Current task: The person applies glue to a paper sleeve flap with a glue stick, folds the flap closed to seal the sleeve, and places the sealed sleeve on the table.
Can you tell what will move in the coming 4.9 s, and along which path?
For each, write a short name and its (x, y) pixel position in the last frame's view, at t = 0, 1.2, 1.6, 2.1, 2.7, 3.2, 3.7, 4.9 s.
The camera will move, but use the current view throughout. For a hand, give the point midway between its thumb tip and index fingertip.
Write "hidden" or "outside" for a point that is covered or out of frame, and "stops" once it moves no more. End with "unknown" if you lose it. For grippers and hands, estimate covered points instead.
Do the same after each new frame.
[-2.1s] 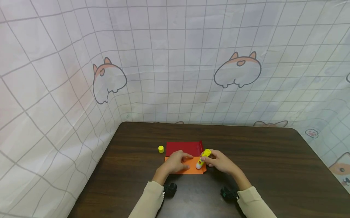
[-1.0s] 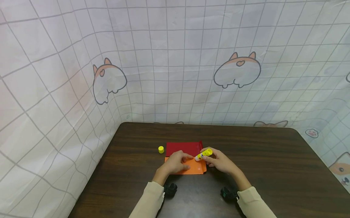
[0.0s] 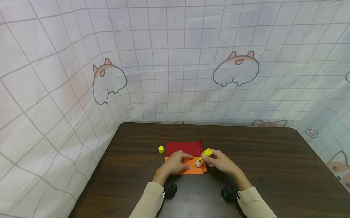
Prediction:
yellow glue stick: (204, 157) (204, 160) (202, 157) (204, 156) (209, 149) (218, 145) stops
left hand: (191, 161) (192, 159) (190, 156) (190, 155) (190, 157) (191, 158) (202, 160) (207, 160)
right hand: (201, 156) (202, 158) (200, 155) (201, 153) (207, 145) (216, 142) (221, 143) (220, 141)

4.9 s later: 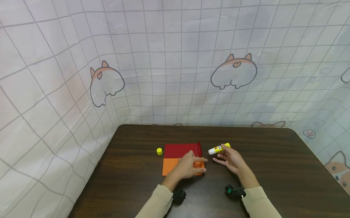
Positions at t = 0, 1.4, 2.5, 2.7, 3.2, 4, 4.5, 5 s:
left hand: (205, 164) (198, 163) (196, 166) (196, 166) (196, 169) (197, 165) (197, 162) (192, 153)

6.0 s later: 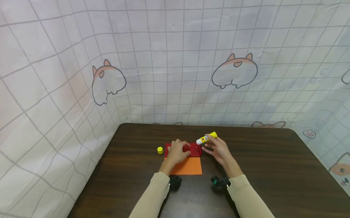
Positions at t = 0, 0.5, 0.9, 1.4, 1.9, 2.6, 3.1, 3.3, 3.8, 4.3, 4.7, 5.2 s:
yellow glue stick: (207, 138) (206, 138) (206, 140) (206, 141) (204, 142) (203, 142) (203, 144) (203, 146) (202, 148) (203, 146) (203, 144) (203, 142)
right hand: (205, 134) (204, 134) (204, 136) (203, 137) (202, 139) stops

